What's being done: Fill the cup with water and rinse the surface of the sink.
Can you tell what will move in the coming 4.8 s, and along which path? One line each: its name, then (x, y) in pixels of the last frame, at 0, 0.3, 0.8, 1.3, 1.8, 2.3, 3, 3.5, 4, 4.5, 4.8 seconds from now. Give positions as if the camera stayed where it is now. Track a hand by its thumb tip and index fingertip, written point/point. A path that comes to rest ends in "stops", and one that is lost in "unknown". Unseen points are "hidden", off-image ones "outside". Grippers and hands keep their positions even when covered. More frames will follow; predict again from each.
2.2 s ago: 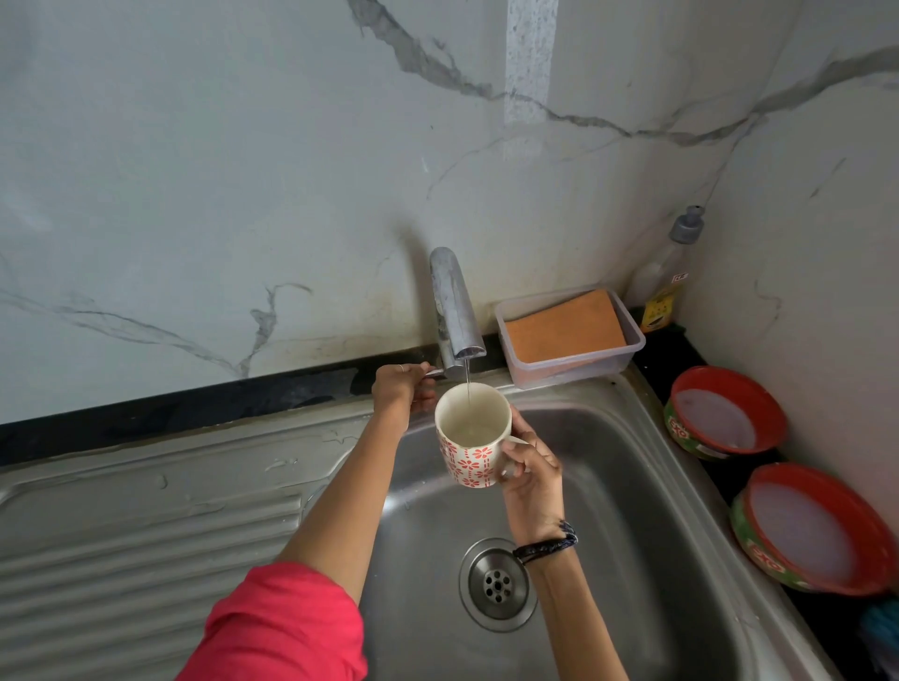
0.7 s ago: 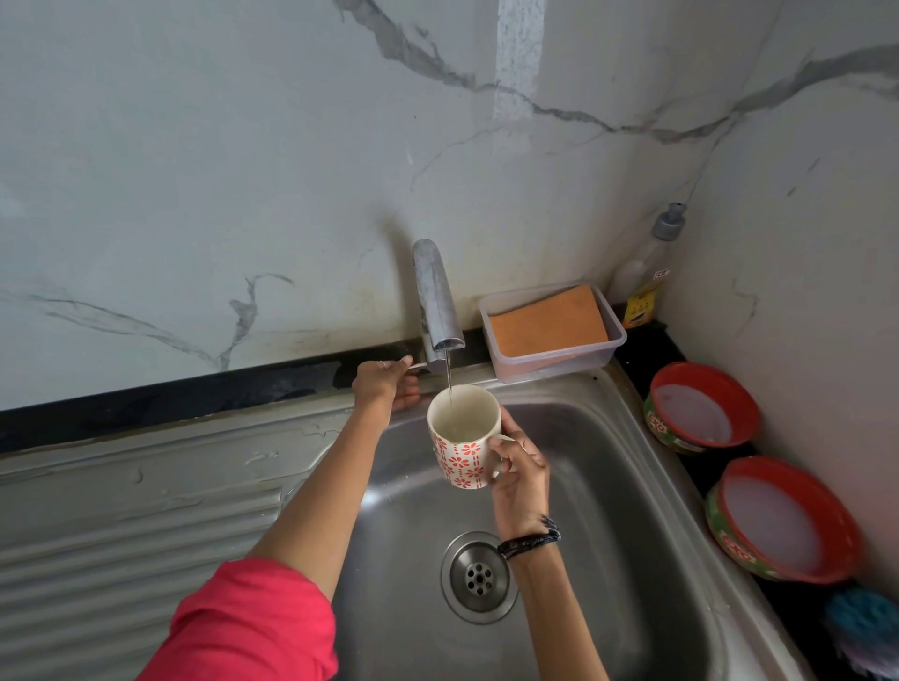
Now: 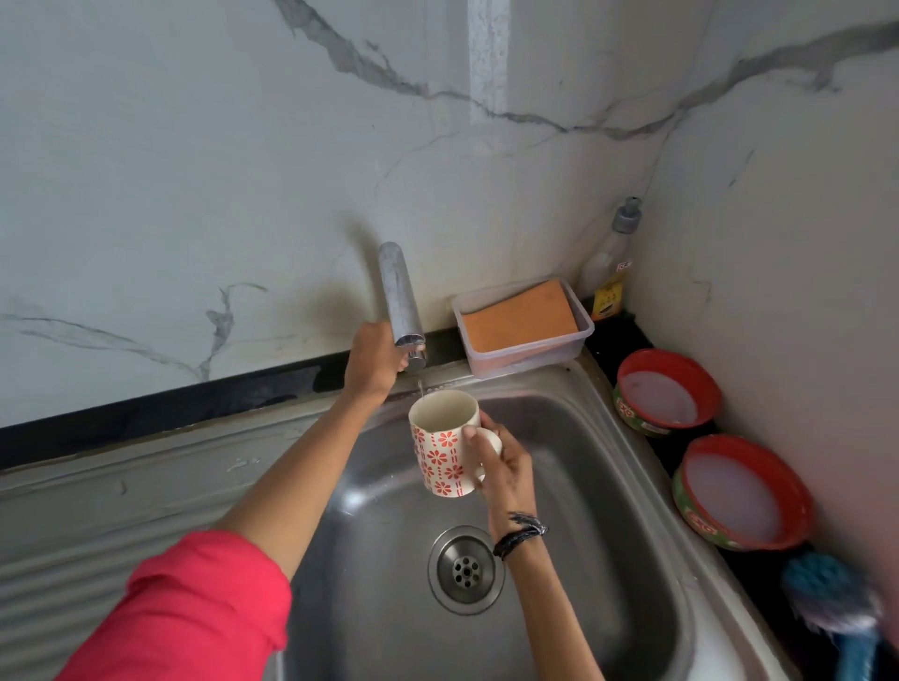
white mug with red flowers: (447, 444) (531, 505) (703, 662) (666, 547) (628, 513) (582, 429) (486, 410) (399, 482) (443, 454) (445, 437) (428, 428)
left hand: (410, 343)/(401, 345) (415, 416)/(423, 408) (643, 612)/(661, 565) (624, 539)/(635, 498) (593, 481)/(603, 426) (546, 409)/(531, 374) (473, 421)/(451, 386) (339, 458)/(282, 439) (406, 421)/(392, 386) (397, 348)/(404, 348) (398, 358)/(402, 353)
right hand: (458, 429)/(462, 416) (552, 492)/(547, 469) (724, 598)/(746, 627) (692, 476)/(712, 480) (629, 435)/(660, 452) (587, 378)/(610, 395) (470, 352)/(491, 347) (371, 424)/(387, 411) (430, 416)/(453, 407) (454, 416)/(474, 431) (440, 424)/(452, 432)

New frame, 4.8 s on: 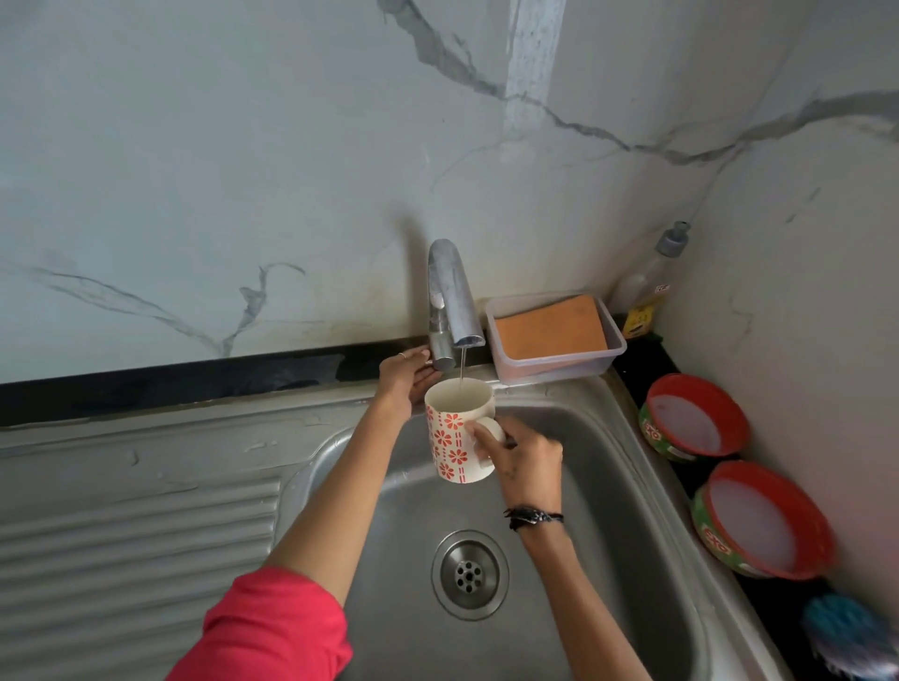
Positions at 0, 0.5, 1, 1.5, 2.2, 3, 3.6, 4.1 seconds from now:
white mug with red flowers: (461, 431) (449, 455) (457, 440) stops
left hand: (429, 356)/(431, 352) (430, 356)/(433, 353) (430, 355)/(431, 353) (431, 353)/(434, 359) (436, 358)/(439, 371) (429, 359)/(432, 375) (428, 356)/(427, 372) (409, 357)/(413, 361)
right hand: (473, 428)/(483, 437) (454, 473)/(464, 444) (459, 458)/(471, 425) (462, 457)/(470, 431) (467, 453)/(481, 419) (462, 450)/(474, 421) (469, 443)/(477, 417) (470, 450)/(478, 430)

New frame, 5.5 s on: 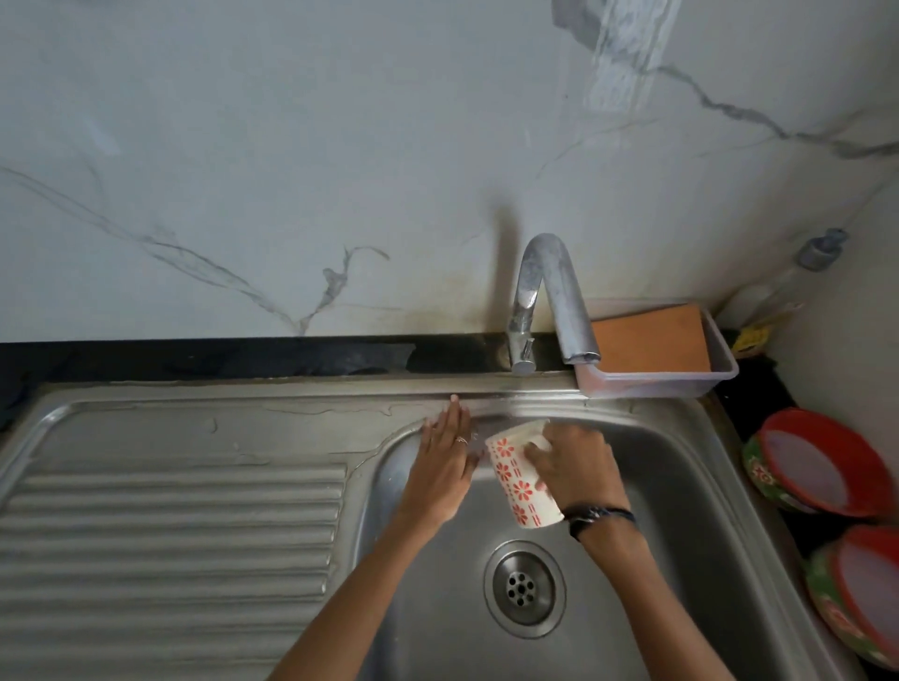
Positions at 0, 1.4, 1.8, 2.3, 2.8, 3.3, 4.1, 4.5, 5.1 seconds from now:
white mug with red flowers: (524, 476) (545, 440) (533, 442) (542, 436) (528, 471) (524, 475) (523, 478) (521, 465) (532, 454)
chrome tap lever: (525, 345) (517, 347) (525, 342) (506, 365) stops
left hand: (484, 450)/(461, 402) (505, 338)/(517, 350) (526, 342)/(521, 367) (493, 360)/(527, 377) (487, 355)/(516, 377) (488, 355)/(516, 376) (484, 355)/(523, 380) stops
right hand: (526, 440)/(537, 449) (564, 442)/(568, 436) (549, 443)/(551, 442) (549, 449)/(573, 429) (537, 485)/(558, 462) (535, 489)/(552, 467) (538, 485)/(540, 478) (535, 473)/(543, 453) (546, 460)/(562, 438)

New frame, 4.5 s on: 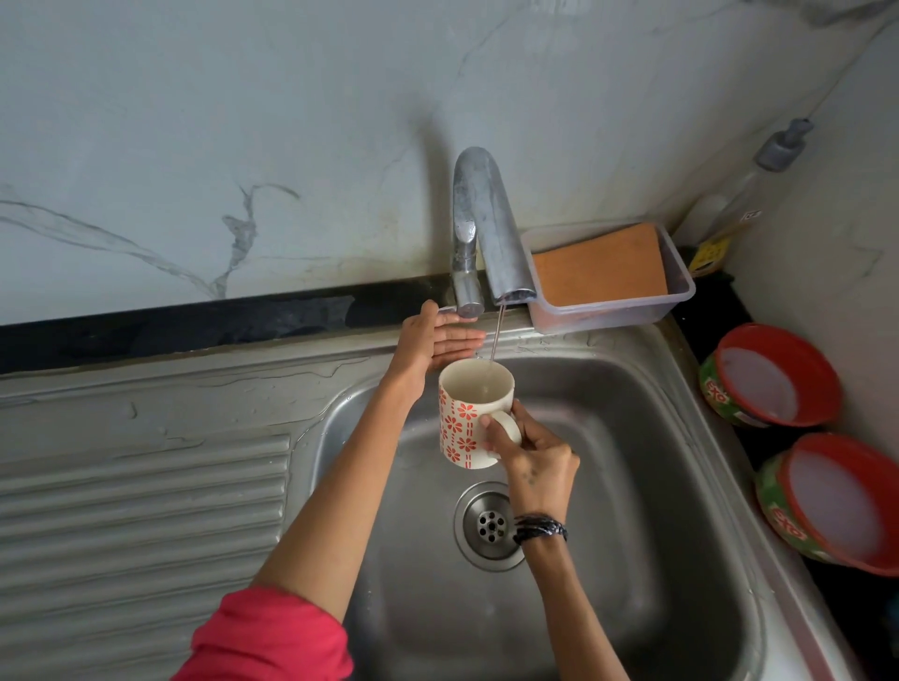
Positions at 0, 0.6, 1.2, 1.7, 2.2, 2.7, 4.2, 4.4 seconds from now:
white mug with red flowers: (475, 414) (485, 401) (489, 414) (488, 415) (488, 423) (486, 417) (553, 567) (535, 619)
chrome tap lever: (447, 309) (446, 308) (446, 308) (445, 309) (446, 308) (447, 303) (473, 301) (473, 301)
left hand: (429, 302)/(473, 322) (430, 303)/(472, 321) (430, 304)/(466, 321) (428, 305)/(455, 327) (428, 305)/(448, 331) (438, 296)/(448, 319) (435, 643)/(409, 644) (494, 668)/(488, 674)
right hand: (489, 420)/(497, 399) (500, 406)/(516, 381) (502, 423)/(518, 395) (500, 428)/(518, 397) (500, 431)/(514, 403) (499, 423)/(510, 391) (525, 542)/(514, 522) (519, 595)/(503, 583)

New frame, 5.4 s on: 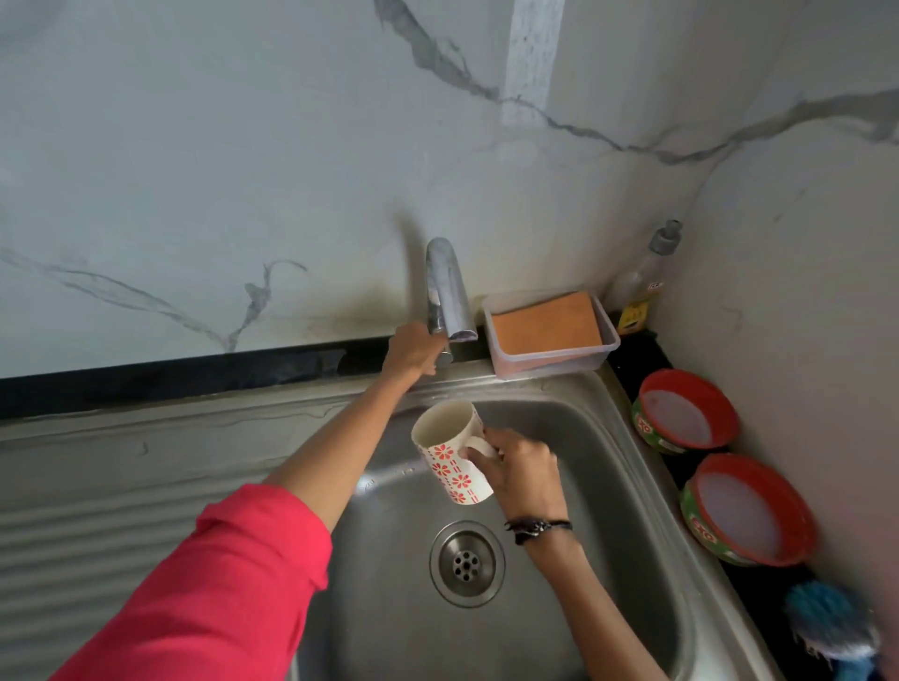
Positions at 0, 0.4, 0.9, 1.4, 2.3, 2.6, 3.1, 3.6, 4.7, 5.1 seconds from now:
white mug with red flowers: (454, 452) (450, 434) (459, 450) (463, 437) (453, 435) (458, 435) (460, 481) (462, 490) (541, 618) (498, 632)
chrome tap lever: (438, 333) (424, 354) (423, 360) (422, 360) (422, 360) (423, 354) (441, 340) stops
left hand: (452, 332)/(443, 344) (426, 346)/(431, 356) (420, 353)/(428, 362) (416, 353)/(422, 358) (416, 359)/(418, 356) (410, 352)/(419, 347) (426, 381)/(429, 371) (495, 648)/(496, 647) outside outside/(414, 619)
right hand: (465, 445)/(479, 438) (463, 433)/(473, 429) (473, 456)/(479, 451) (469, 457)/(488, 434) (460, 464)/(471, 463) (467, 459)/(473, 460) (473, 473)/(480, 482) (490, 481)/(492, 493) (559, 622)/(566, 639) (520, 610)/(532, 643)

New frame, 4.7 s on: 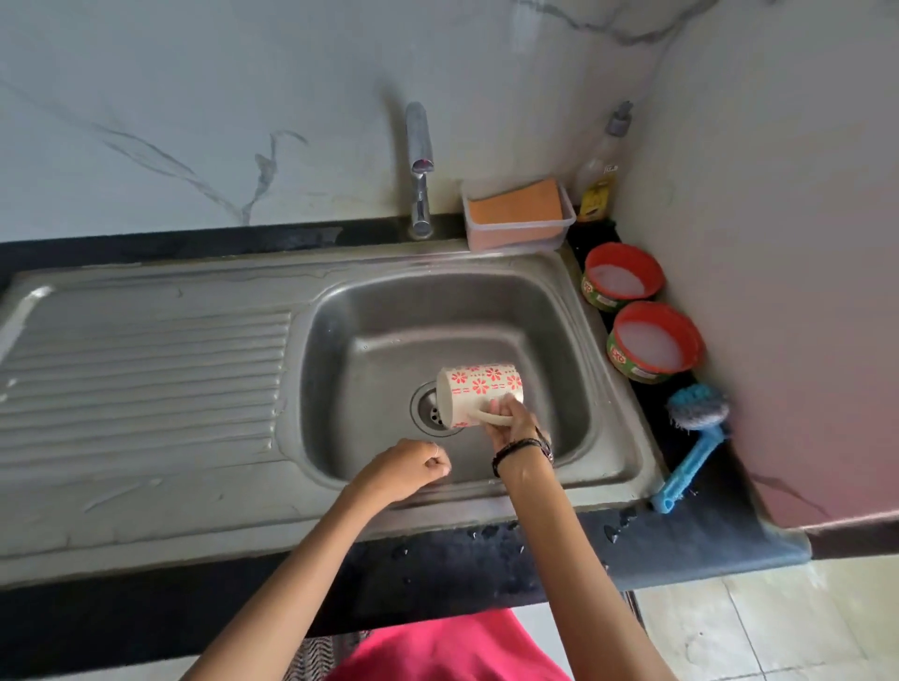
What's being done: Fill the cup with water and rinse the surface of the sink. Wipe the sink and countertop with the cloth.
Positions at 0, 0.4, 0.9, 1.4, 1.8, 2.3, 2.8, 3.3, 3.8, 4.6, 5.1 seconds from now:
white mug with red flowers: (479, 395) (439, 376) (361, 250) (350, 212) stops
orange cloth: (515, 204) (515, 204) (515, 204) (515, 204) (515, 204) (515, 204) (515, 204) (515, 204) (515, 204) (500, 214) (511, 202)
left hand: (441, 463)/(448, 472) (390, 432)/(388, 401) (341, 314)/(318, 261) (345, 265)/(326, 229) (345, 265)/(321, 226) (361, 285)/(352, 247) (460, 335)/(466, 316) (583, 360)/(590, 327) (545, 307)/(541, 261) (490, 270)/(486, 208) (456, 286)/(433, 232)
right hand: (493, 401)/(496, 407) (455, 363)/(463, 386) (369, 236)/(378, 246) (361, 206)/(370, 199) (367, 211)/(378, 214) (385, 250)/(389, 232) (504, 315)/(501, 309) (629, 338)/(620, 335) (577, 260)/(568, 261) (514, 211)/(502, 206) (503, 185)/(508, 191)

